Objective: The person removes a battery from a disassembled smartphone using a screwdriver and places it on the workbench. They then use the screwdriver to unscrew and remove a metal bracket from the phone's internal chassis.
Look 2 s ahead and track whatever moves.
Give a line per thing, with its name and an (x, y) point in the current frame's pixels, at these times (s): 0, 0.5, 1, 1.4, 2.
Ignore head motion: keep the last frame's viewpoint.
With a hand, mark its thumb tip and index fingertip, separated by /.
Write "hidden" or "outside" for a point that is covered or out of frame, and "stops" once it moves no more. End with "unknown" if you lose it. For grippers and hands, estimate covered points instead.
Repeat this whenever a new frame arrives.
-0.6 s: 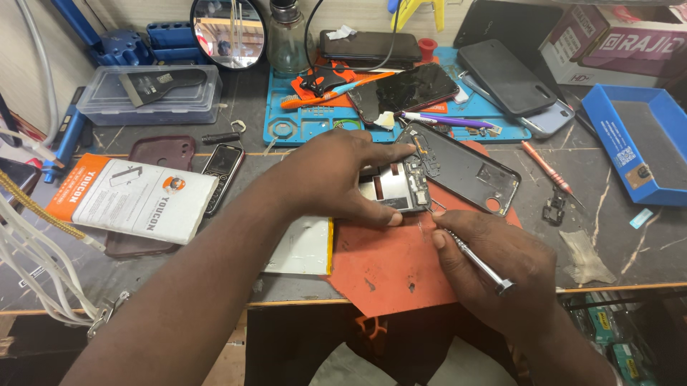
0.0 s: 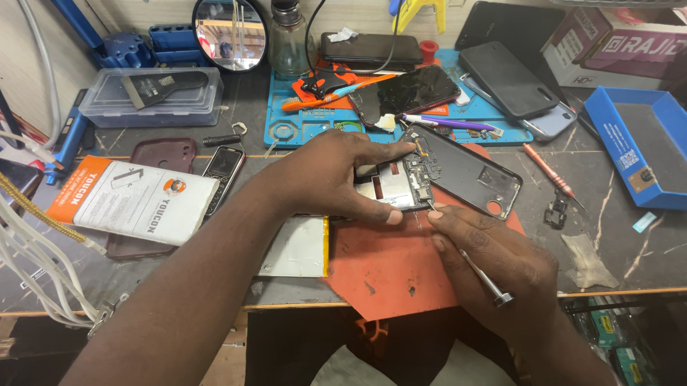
disassembled smartphone chassis: (397, 186) (397, 197) (398, 206) stops
silver precision screwdriver: (479, 270) (512, 247) (517, 238) stops
left hand: (392, 227)/(414, 144) (389, 240)/(424, 157) (390, 253)/(432, 170) (395, 255)/(442, 174) (414, 238)/(428, 179)
right hand: (439, 235)/(439, 213) (461, 237)/(455, 216) (472, 239)/(458, 225) (466, 237)/(453, 215) (480, 233)/(461, 214)

